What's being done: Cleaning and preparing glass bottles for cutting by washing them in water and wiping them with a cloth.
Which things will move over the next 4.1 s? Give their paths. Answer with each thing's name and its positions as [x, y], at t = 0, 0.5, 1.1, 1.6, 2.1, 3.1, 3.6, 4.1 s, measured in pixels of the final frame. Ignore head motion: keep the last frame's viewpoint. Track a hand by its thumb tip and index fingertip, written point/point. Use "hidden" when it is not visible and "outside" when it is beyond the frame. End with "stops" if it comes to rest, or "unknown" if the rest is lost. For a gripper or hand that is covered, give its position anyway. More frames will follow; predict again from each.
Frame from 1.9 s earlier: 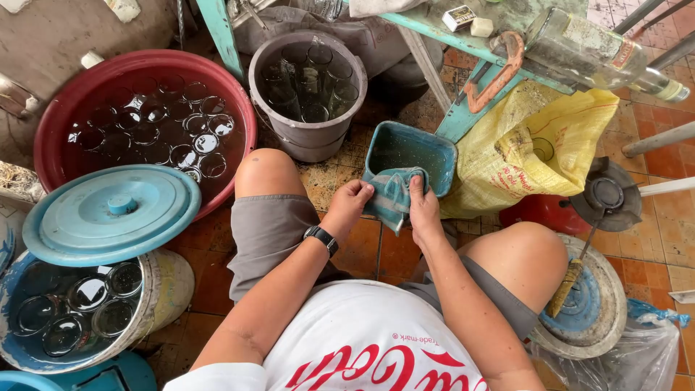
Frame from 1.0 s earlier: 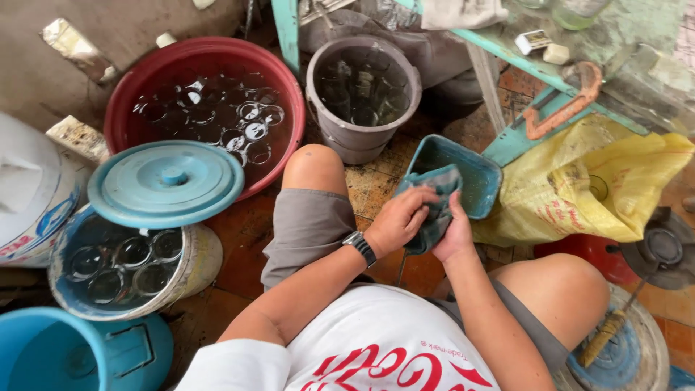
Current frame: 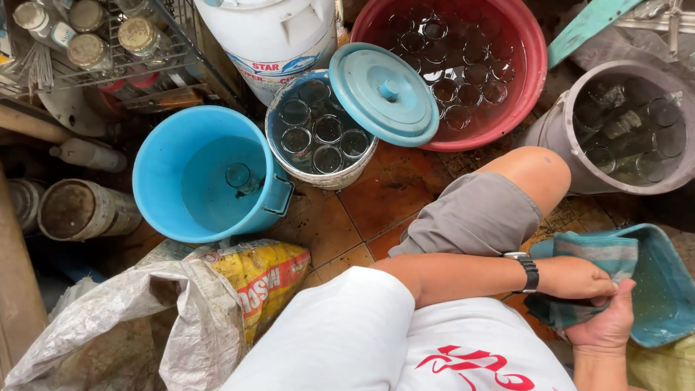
teal striped cloth: [595, 261] [581, 278] [588, 253] [592, 273] [605, 287] [583, 263] [577, 298] [606, 297]
left hand: [617, 287]/[595, 306] [623, 297]/[639, 271] [597, 218]/[602, 233] [614, 238]/[624, 262] [610, 258]/[613, 278] [592, 225]/[597, 239] [589, 268]/[592, 265] [636, 278]/[643, 271]
right hand: [629, 278]/[590, 272] [669, 290]/[593, 239] [680, 279]/[641, 268] [617, 241]/[604, 240] [647, 267]/[604, 256] [624, 274]/[589, 270] [611, 293]/[602, 281] [642, 282]/[621, 272]

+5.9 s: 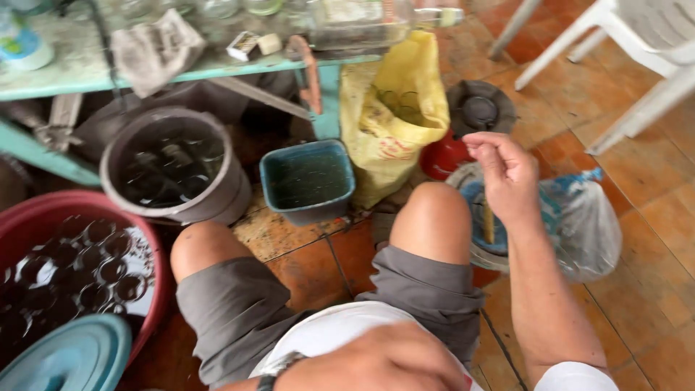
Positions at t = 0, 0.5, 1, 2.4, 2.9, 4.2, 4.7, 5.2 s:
metal ring rod with wooden handle: [486, 206] [486, 206] [486, 206] [486, 206] [486, 206] [484, 174] stops
right hand: [483, 144]/[469, 140] [332, 186]/[321, 188] [338, 198]/[331, 197] [367, 159]/[361, 156] [504, 175]/[505, 178] [474, 192]/[494, 193] [473, 191]/[493, 194] [482, 179]/[497, 183]

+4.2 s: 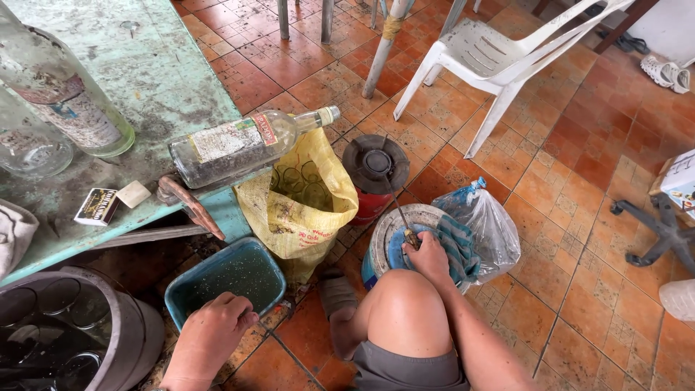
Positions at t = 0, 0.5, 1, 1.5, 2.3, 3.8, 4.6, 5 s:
left hand: [252, 314]/[245, 321] [252, 318]/[244, 319] [248, 317]/[242, 322] [252, 311]/[247, 315] [235, 309]/[243, 309] [254, 328]/[250, 318] [261, 324]/[259, 317] [248, 332]/[247, 317]
right hand: [404, 244]/[419, 237] [402, 243]/[419, 237] [408, 235]/[420, 231] [329, 254]/[349, 263] [306, 312]/[310, 307] [310, 321]/[316, 309] [322, 286]/[319, 280] [415, 222]/[413, 219]

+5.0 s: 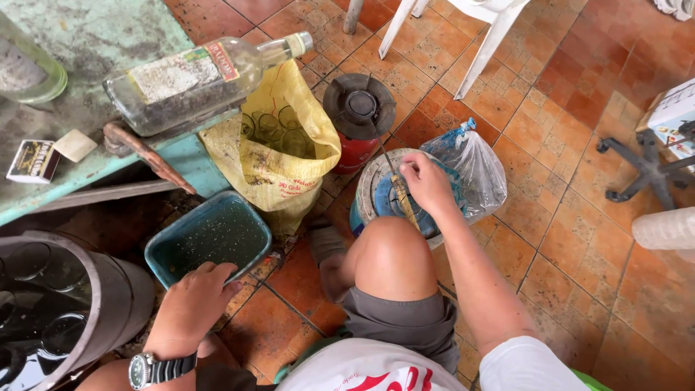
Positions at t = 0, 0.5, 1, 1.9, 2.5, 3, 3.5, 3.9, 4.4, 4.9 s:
metal ring rod with wooden handle: [393, 174] [395, 172] [394, 169] [393, 169] [392, 169] [392, 169] [392, 168] [392, 169] [393, 169] [400, 147]
left hand: [237, 283]/[235, 269] [234, 284]/[230, 284] [237, 285]/[227, 285] [236, 286]/[231, 279] [236, 290]/[228, 287] [230, 289]/[227, 277] stops
right hand: [403, 166]/[402, 162] [393, 190]/[411, 180] [394, 189]/[410, 184] [395, 191]/[409, 187] [393, 195]/[404, 191] [392, 192]/[407, 187] [391, 192]/[406, 189] [391, 192]/[406, 188] [392, 190]/[407, 188] [406, 175]/[410, 182]

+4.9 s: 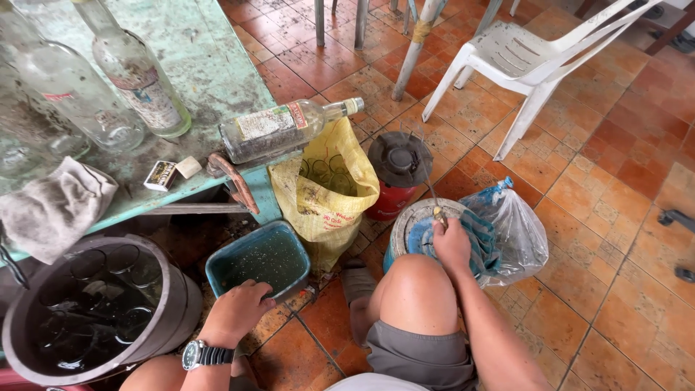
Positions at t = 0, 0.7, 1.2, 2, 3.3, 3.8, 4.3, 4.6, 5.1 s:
metal ring rod with wooden handle: [433, 195] [380, 181] [331, 197] [327, 200] [328, 197] [334, 203] [331, 201] stops
left hand: [272, 299]/[271, 291] [262, 192]/[257, 182] [267, 148]/[255, 103] [268, 161]/[258, 109] [265, 152]/[259, 117] [256, 143]/[260, 109] [260, 147]/[255, 109] stops
right hand: [437, 221]/[441, 228] [389, 212]/[372, 226] [348, 235]/[340, 257] stops

